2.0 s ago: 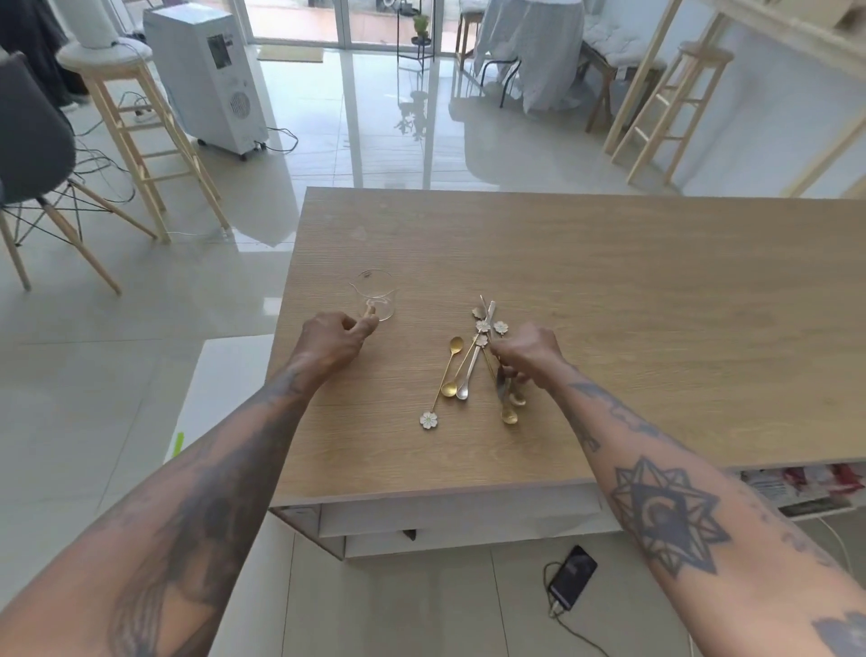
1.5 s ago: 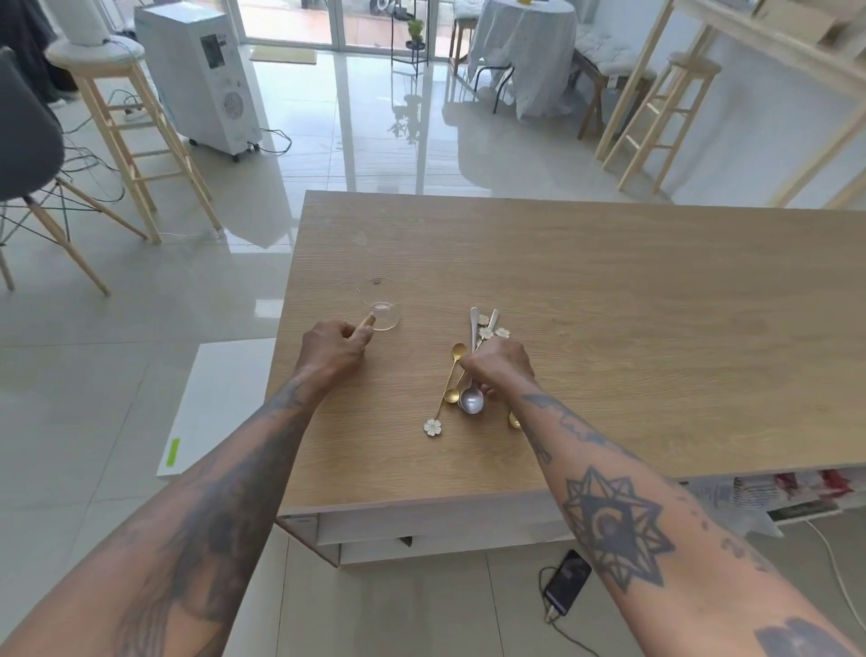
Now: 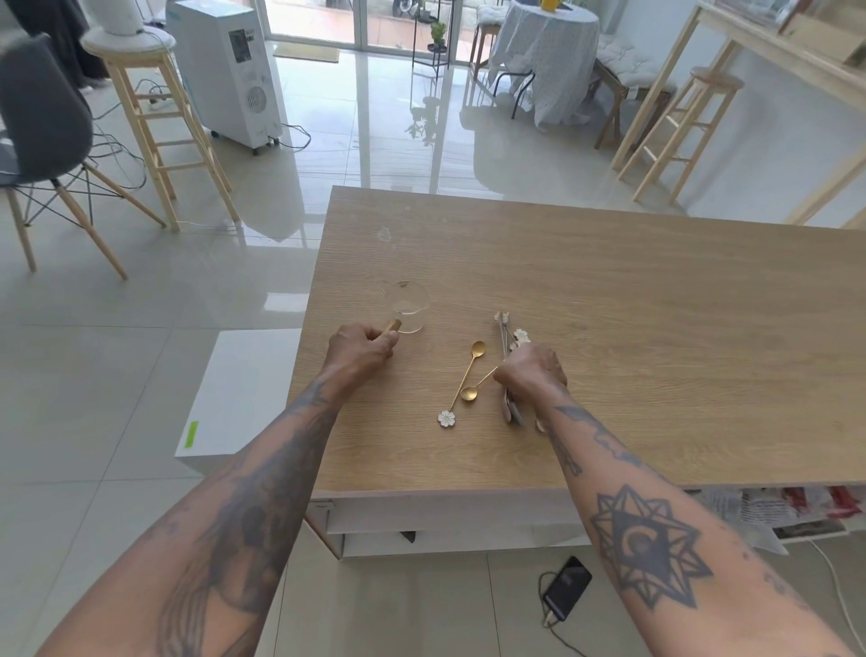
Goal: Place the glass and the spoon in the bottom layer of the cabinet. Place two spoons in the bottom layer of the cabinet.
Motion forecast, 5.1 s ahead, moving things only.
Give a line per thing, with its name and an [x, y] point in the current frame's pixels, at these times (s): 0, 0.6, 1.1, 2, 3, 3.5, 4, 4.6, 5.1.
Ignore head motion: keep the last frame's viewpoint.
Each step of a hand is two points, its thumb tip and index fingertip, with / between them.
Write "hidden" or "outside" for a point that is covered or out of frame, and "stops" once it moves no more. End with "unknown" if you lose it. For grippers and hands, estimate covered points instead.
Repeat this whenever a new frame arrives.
small glass cup with wooden handle: [407, 314] [415, 322] [448, 287] [511, 573] [369, 481] [370, 476] stops
pair of silver spoons: [507, 373] [556, 383] [606, 324] outside [416, 515] [392, 475] [419, 494] stops
left hand: [396, 330]/[393, 350] [402, 330]/[396, 349] [433, 299]/[427, 323] [486, 573]/[485, 590] [367, 492]/[372, 502] unknown
right hand: [515, 372]/[512, 373] [552, 383]/[555, 381] [585, 329]/[585, 327] [613, 564]/[617, 579] [415, 503]/[416, 505] [399, 462]/[403, 460] [430, 481]/[432, 477] [652, 508]/[648, 512] [568, 361]/[562, 369]

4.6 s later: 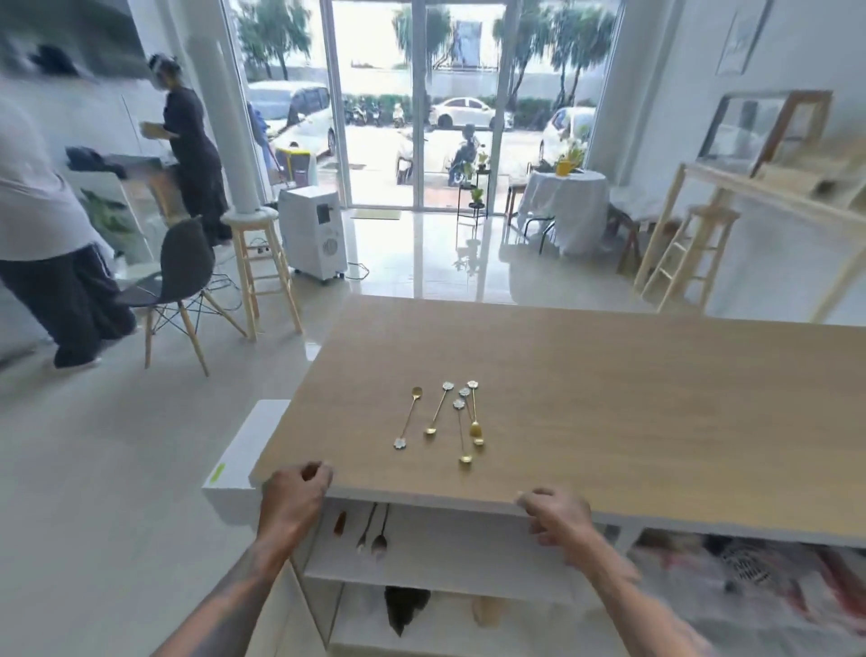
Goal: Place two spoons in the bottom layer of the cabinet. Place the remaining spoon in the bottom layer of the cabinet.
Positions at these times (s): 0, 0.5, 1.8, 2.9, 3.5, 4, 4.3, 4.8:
gold flower-handled spoon: [409, 419] [409, 419] [424, 504] [400, 530] stops
gold flower-handled spoon: [475, 408] [475, 408] [501, 492] [416, 529] stops
left hand: [329, 468]/[331, 493] [408, 409]/[404, 417] [427, 496]/[422, 504] [394, 512]/[385, 509] [379, 537]/[368, 556] [405, 405]/[401, 411] [429, 388]/[429, 392] [431, 408]/[428, 413]
right hand: [519, 504]/[517, 508] [485, 404]/[481, 411] [501, 496]/[504, 501] [416, 530]/[420, 530] [465, 548]/[472, 561] [531, 436]/[531, 448] [492, 405]/[486, 403] [462, 414]/[474, 418]

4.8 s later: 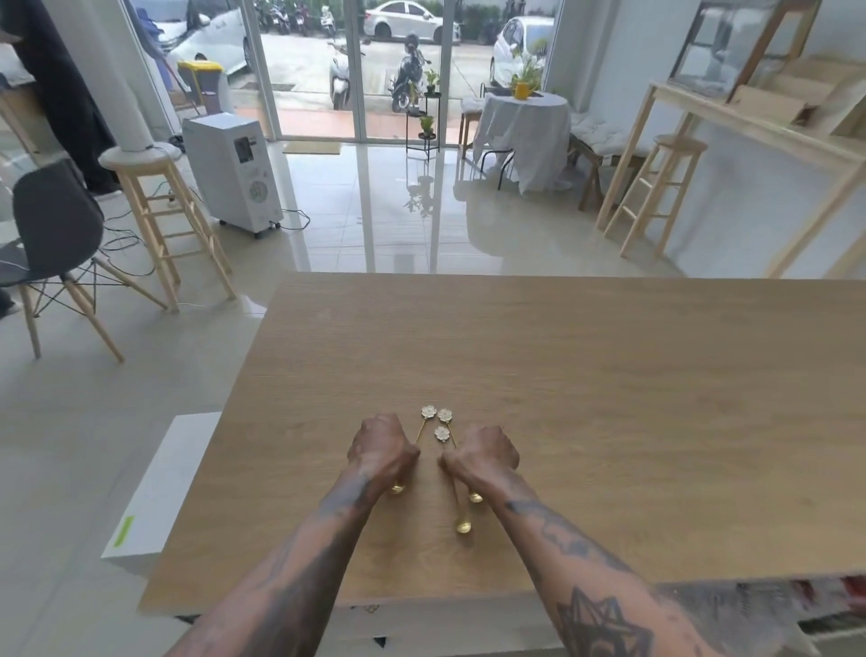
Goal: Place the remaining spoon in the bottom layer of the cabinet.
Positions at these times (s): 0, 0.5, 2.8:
gold flower-handled spoon: [414, 447] [374, 488] [386, 562]
pair of gold flower-handled spoons: [457, 471] [468, 507] [405, 560]
left hand: [407, 450]/[402, 452] [376, 490]/[370, 509] [383, 571]/[373, 571]
right hand: [448, 451]/[463, 450] [467, 484]/[464, 494] [407, 542]/[414, 543]

